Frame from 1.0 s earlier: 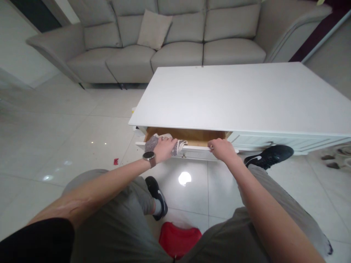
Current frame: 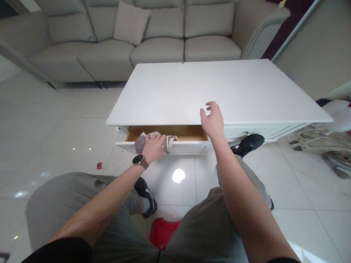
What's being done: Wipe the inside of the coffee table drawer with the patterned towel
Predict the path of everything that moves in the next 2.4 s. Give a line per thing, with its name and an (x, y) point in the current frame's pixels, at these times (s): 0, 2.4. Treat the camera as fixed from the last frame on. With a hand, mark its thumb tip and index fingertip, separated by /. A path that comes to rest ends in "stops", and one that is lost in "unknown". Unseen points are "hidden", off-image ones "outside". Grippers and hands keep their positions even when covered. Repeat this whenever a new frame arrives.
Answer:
patterned grey and cream towel: (155, 142) (119, 140)
left hand: (163, 148)/(167, 138) (112, 130)/(114, 129)
right hand: (203, 109)/(204, 103) (183, 140)/(181, 137)

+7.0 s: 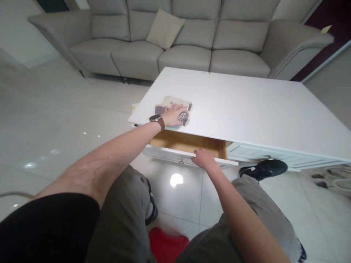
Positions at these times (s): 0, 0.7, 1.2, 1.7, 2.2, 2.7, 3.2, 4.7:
patterned grey and cream towel: (175, 111) (176, 108) (174, 108) (174, 108) (174, 109) (182, 117) stops
white-fronted wooden drawer: (185, 148) (186, 147) (184, 150) (181, 157) stops
left hand: (181, 121)/(187, 107) (174, 119)/(180, 107) (173, 115)/(175, 110) (173, 117)/(176, 112) (174, 117)/(174, 112) (183, 125)/(182, 120) stops
right hand: (194, 158)/(196, 157) (178, 155)/(186, 155) (181, 163)/(183, 162) (178, 185)/(178, 174) (177, 189)/(177, 177) (179, 189)/(177, 179) (178, 187)/(177, 179) (178, 187)/(176, 180)

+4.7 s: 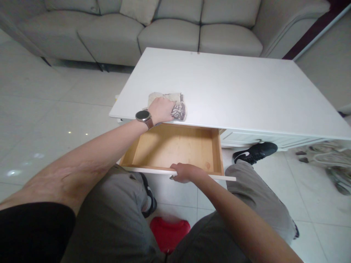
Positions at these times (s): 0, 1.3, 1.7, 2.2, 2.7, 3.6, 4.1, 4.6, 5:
patterned grey and cream towel: (171, 106) (157, 131) (176, 134) (200, 148) (154, 143) (204, 152) (189, 138) (156, 133) (168, 147)
left hand: (174, 117)/(172, 110) (154, 135)/(157, 130) (177, 140)/(176, 138) (196, 154)/(199, 150) (149, 151)/(149, 147) (201, 157)/(202, 158) (186, 141)/(188, 141) (154, 137)/(152, 138) (163, 158)/(162, 153)

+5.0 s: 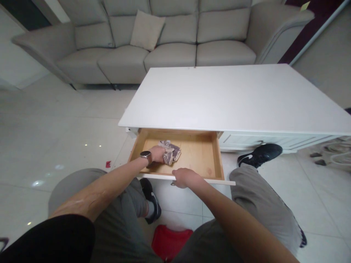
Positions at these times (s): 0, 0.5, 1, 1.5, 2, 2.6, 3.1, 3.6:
patterned grey and cream towel: (169, 152) (164, 125) (164, 116) (165, 110) (160, 109) stops
white-fronted wooden drawer: (177, 156) (174, 157) (174, 156) (172, 155) (165, 145) (163, 137) (166, 137) (166, 136)
left hand: (165, 163)/(164, 158) (158, 124)/(161, 118) unknown
right hand: (173, 186)/(174, 177) (174, 184)/(173, 177) (173, 184)/(172, 177) (167, 180)/(163, 168) (170, 155)/(171, 139) (172, 136)/(176, 123) (176, 132)/(178, 124) (176, 132)/(178, 124)

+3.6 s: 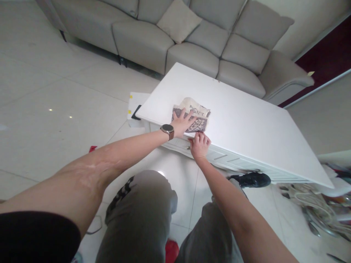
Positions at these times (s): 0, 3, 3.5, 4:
left hand: (184, 136)/(198, 117) (193, 237)/(195, 235) (193, 236)/(194, 232) (193, 238)/(198, 234)
right hand: (191, 140)/(195, 133) (252, 201)/(256, 203) (252, 202)/(254, 204) (252, 200)/(258, 204)

